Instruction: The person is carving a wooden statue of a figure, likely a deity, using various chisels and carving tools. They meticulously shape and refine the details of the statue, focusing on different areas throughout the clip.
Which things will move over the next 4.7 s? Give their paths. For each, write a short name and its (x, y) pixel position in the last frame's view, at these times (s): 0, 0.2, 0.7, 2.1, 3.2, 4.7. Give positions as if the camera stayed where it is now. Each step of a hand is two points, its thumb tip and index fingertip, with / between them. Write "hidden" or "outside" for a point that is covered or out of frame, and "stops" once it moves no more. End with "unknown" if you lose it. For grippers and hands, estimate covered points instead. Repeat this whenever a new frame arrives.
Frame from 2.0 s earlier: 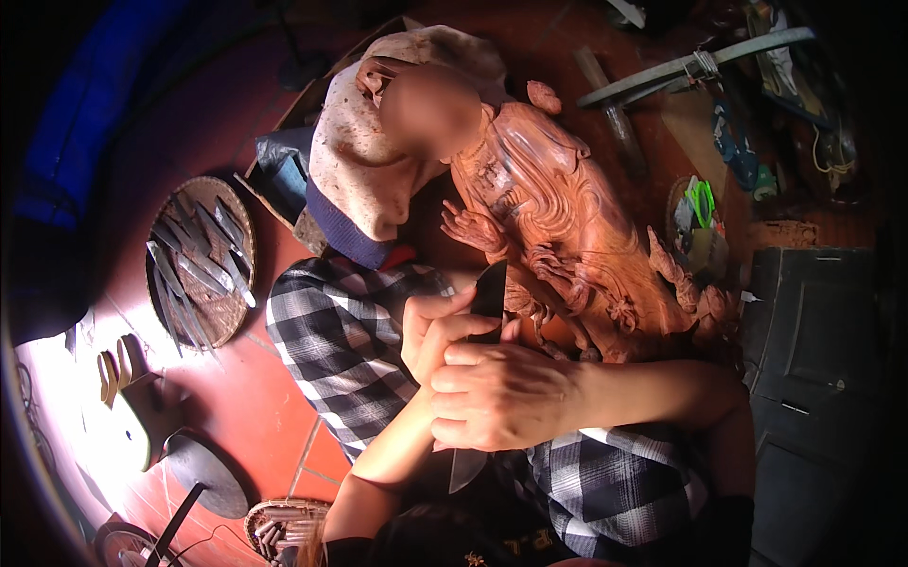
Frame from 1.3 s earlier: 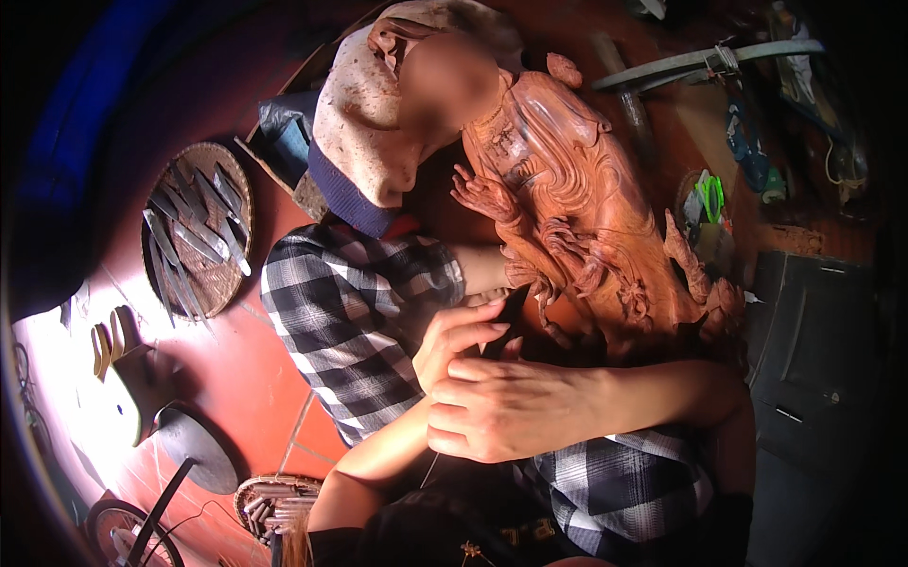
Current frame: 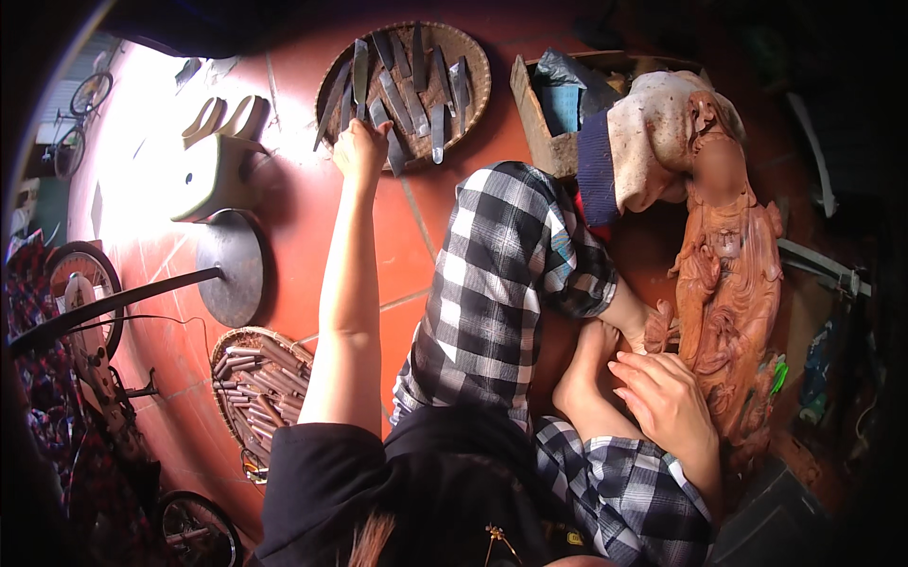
narrow pointed steel blade: (346, 105) (346, 105) (346, 105) (342, 126) (715, 392) (343, 174)
long dark greenish steel blade: hidden (349, 147) (354, 144) (374, 181) stops
left hand: (381, 127)/(362, 136) (333, 130)/(325, 135) (372, 151)/(368, 152) (340, 144)/(329, 146) (647, 393)/(681, 354) (344, 172)/(328, 190)
right hand: (623, 393)/(617, 367) (622, 394)/(618, 370) (623, 391)/(620, 368) (622, 398)/(621, 375) (686, 409)/(702, 391) (649, 413)/(652, 401)

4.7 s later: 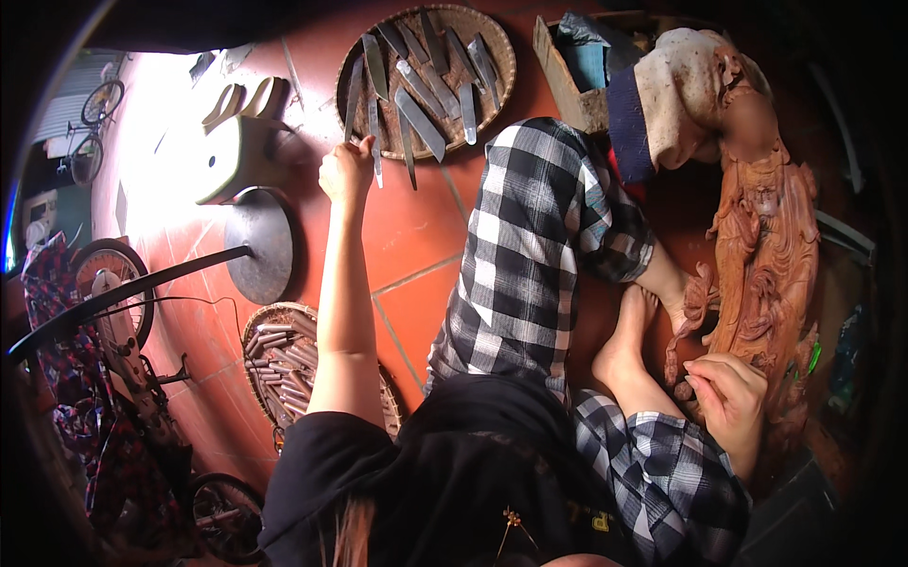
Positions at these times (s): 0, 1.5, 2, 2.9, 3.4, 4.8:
long dark greenish steel blade: (407, 147) (721, 349) (727, 342) (741, 364) stops
left hand: (377, 140)/(361, 159) (704, 310)/(742, 299) (704, 314)/(749, 299) (698, 335)/(749, 315) (701, 340)/(752, 312) (706, 357)/(750, 321)
right hand: (692, 378)/(696, 364) (717, 334)/(722, 347) (720, 323)/(724, 332) (730, 343)/(737, 347) (735, 341)/(741, 345) (730, 344)/(735, 355)

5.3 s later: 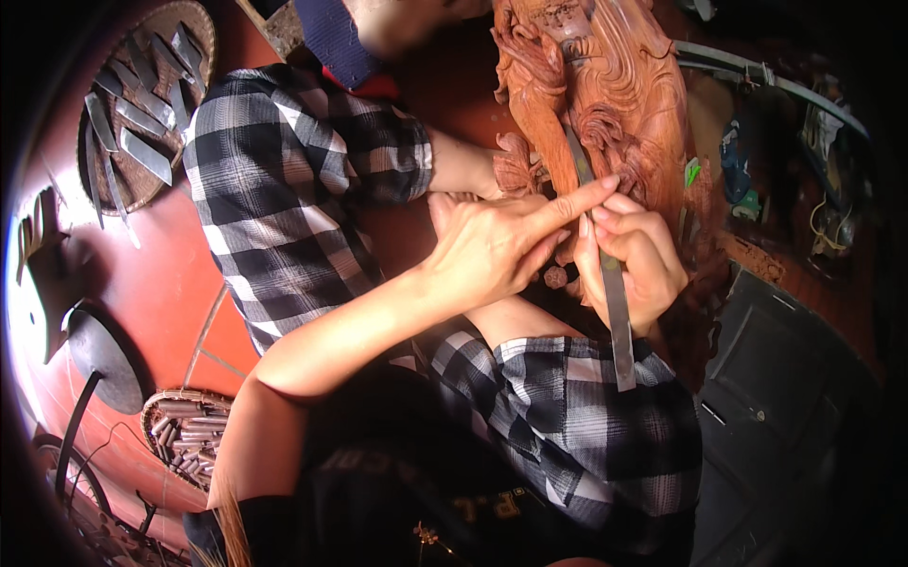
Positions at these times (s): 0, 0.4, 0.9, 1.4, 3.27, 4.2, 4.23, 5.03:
long dark greenish steel blade: (606, 255) (565, 327) (134, 212) (109, 200) stops
long silver tapered steel blade: (92, 176) (92, 176) (92, 176) (97, 167) (405, 216) (105, 203) (108, 198) (620, 258)
left hand: (552, 237)/(605, 177) (498, 238)/(536, 198) (152, 213)/(165, 224) (130, 192)/(129, 221) (295, 175)/(308, 158) (139, 233)/(136, 248) (144, 231)/(139, 248) (540, 230)/(591, 186)
right hand: (584, 215)/(600, 230) (576, 292)/(597, 275) (549, 266)/(535, 257) (550, 275)/(537, 262) (537, 280)/(567, 208) (507, 296)/(504, 269) (505, 298)/(504, 260) (579, 225)/(604, 238)

